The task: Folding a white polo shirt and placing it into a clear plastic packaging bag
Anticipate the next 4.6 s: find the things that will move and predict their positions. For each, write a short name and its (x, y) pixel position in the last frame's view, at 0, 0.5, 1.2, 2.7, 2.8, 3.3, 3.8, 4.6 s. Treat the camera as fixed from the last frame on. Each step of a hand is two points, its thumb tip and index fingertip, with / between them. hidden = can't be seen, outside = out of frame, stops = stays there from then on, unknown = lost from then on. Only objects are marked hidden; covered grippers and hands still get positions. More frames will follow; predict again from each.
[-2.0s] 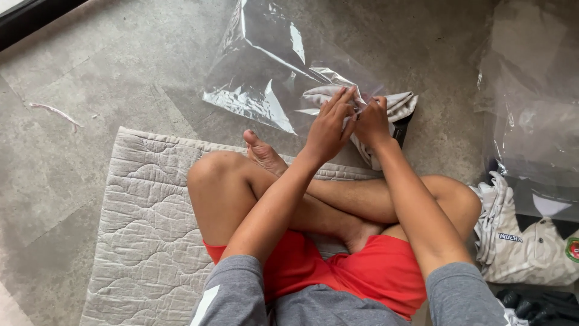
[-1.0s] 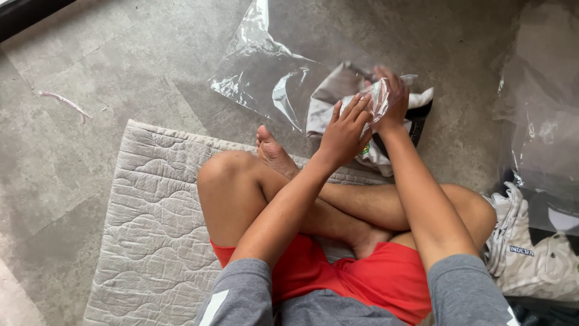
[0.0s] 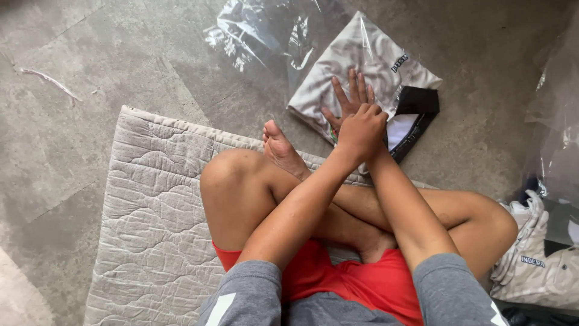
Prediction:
white polo shirt with black collar: (366, 86) (359, 89) (355, 85) (345, 102) (346, 100) (341, 115) (340, 102) (325, 96)
clear plastic packaging bag: (303, 54) (301, 56) (307, 43) (316, 47) (316, 48) (313, 58) (307, 50) (295, 43)
left hand: (381, 124)/(382, 119) (377, 121)/(365, 90) (346, 101)/(325, 82) (313, 138)/(301, 132) (306, 138)/(300, 133) (286, 136)/(277, 136) (312, 136)/(306, 115) (324, 123)/(327, 106)
right hand: (352, 109)/(346, 86) (356, 116)/(353, 90) (343, 112)/(347, 86) (394, 116)/(397, 115) (392, 117)/(397, 114) (374, 138)/(382, 126) (320, 163)/(326, 140) (307, 167)/(326, 131)

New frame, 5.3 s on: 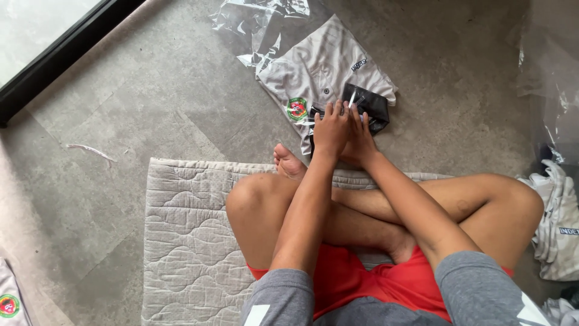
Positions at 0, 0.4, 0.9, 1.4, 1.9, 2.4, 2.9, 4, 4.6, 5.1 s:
white polo shirt with black collar: (328, 84) (327, 75) (318, 66) (318, 64) (341, 84) (377, 97) (377, 97) (376, 94) (372, 85) (366, 67)
clear plastic packaging bag: (303, 50) (298, 43) (294, 40) (297, 36) (333, 46) (385, 67) (380, 72) (377, 65) (372, 51) (359, 43)
left hand: (344, 118)/(347, 104) (332, 107)/(333, 90) (333, 102)/(323, 83) (296, 105)/(284, 107) (313, 109)/(303, 106) (328, 135)/(326, 128) (334, 139)/(327, 141) (333, 131)/(325, 134) (360, 130)/(364, 124) (363, 118)/(365, 114)
right hand: (330, 149)/(341, 114) (335, 133)/(337, 102) (328, 117)/(330, 91) (377, 69)/(393, 54) (394, 104)/(397, 106) (364, 139)/(364, 129) (350, 134)/(353, 131) (351, 142)/(360, 118) (356, 140)/(365, 109) (353, 120)/(360, 92)

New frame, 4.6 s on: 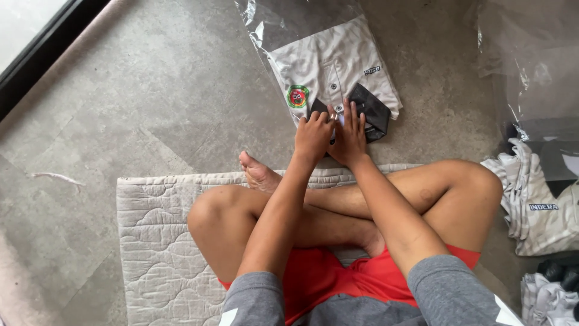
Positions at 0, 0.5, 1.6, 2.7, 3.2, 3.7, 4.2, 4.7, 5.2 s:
white polo shirt with black collar: (334, 81) (328, 65) (317, 52) (309, 68) (316, 80) (321, 82) stops
clear plastic packaging bag: (319, 50) (319, 47) (304, 33) (299, 45) (307, 52) (314, 48) stops
left hand: (329, 127)/(331, 120) (331, 115)/(332, 111) (282, 108)/(279, 110) (272, 119)/(273, 115) (281, 138)/(269, 127) (361, 165)/(354, 157) (369, 179)/(362, 178) (348, 159)/(343, 159) (344, 138)/(340, 137)
right hand: (327, 137)/(331, 105) (322, 117)/(324, 89) (376, 75)/(382, 66) (374, 86)/(372, 88) (370, 120)/(391, 106) (359, 184)/(362, 170) (357, 187)/(365, 173) (339, 182)/(349, 176) (349, 156)/(349, 139)

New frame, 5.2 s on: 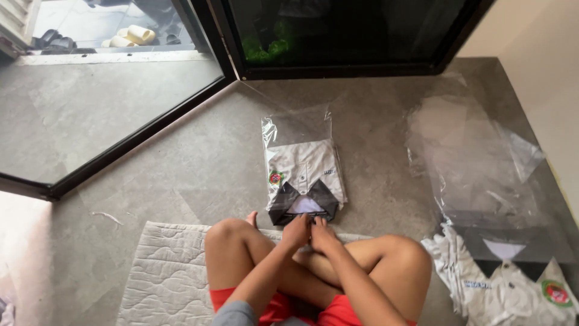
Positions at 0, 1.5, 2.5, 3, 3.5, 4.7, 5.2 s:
white polo shirt with black collar: (303, 179) (306, 170) (306, 146) (305, 140) stops
clear plastic packaging bag: (300, 158) (303, 151) (301, 147) (300, 142) (300, 144) (307, 150) (308, 153)
left hand: (309, 224)/(308, 224) (300, 200)/(299, 196) (303, 196)/(299, 193) (302, 186)/(298, 183) (294, 173)/(288, 168) (275, 190)/(274, 196) (276, 186)/(278, 197)
right hand: (316, 240)/(317, 228) (294, 209)/(298, 186) (290, 180)/(294, 158) (289, 173)/(292, 150) (295, 189)/(294, 169) (308, 214)/(310, 216) (291, 210)/(294, 191)

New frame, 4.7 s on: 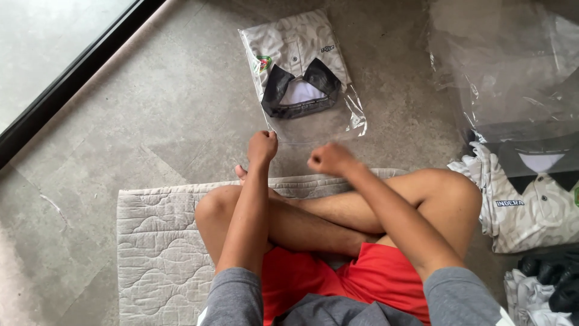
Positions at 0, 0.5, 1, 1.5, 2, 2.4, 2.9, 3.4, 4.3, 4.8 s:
white polo shirt with black collar: (297, 63) (297, 63) (297, 63) (297, 63) (293, 59) (307, 85) (323, 94) (329, 100) (325, 102) (313, 99)
clear plastic packaging bag: (301, 78) (300, 81) (296, 78) (303, 76) (300, 72) (315, 97) (334, 104) (335, 105) (327, 115) (316, 113)
left hand: (272, 133)/(272, 140) (273, 129)/(277, 142) (275, 127)/(277, 139) (277, 127)/(271, 135) (272, 137)/(269, 145) (279, 159)/(265, 157) (372, 116)/(364, 106) (359, 104)/(346, 107) (280, 133)/(267, 140) (288, 146)/(275, 152)
right hand: (317, 157)/(319, 158) (295, 155)/(295, 131) (284, 144)/(295, 113) (319, 144)/(321, 140) (368, 117)/(367, 119) (378, 144)/(382, 148) (367, 119)/(372, 112) (358, 133)/(359, 132) (369, 118)/(381, 113) (361, 145)/(370, 146)

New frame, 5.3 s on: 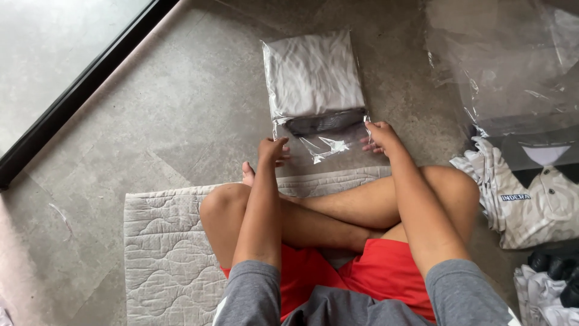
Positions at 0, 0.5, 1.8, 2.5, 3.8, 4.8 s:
clear plastic packaging bag: (316, 95) (310, 84) (311, 77) (311, 75) (314, 93) (316, 89)
left hand: (284, 139)/(273, 142) (273, 131)/(279, 121) (265, 116)/(266, 116) (266, 115)/(265, 118) (284, 111)/(283, 109) (296, 132)/(290, 127)
right hand: (367, 124)/(373, 127) (371, 124)/(364, 108) (372, 100)/(365, 105) (374, 101)/(369, 104) (369, 111)/(369, 116) (356, 122)/(363, 119)

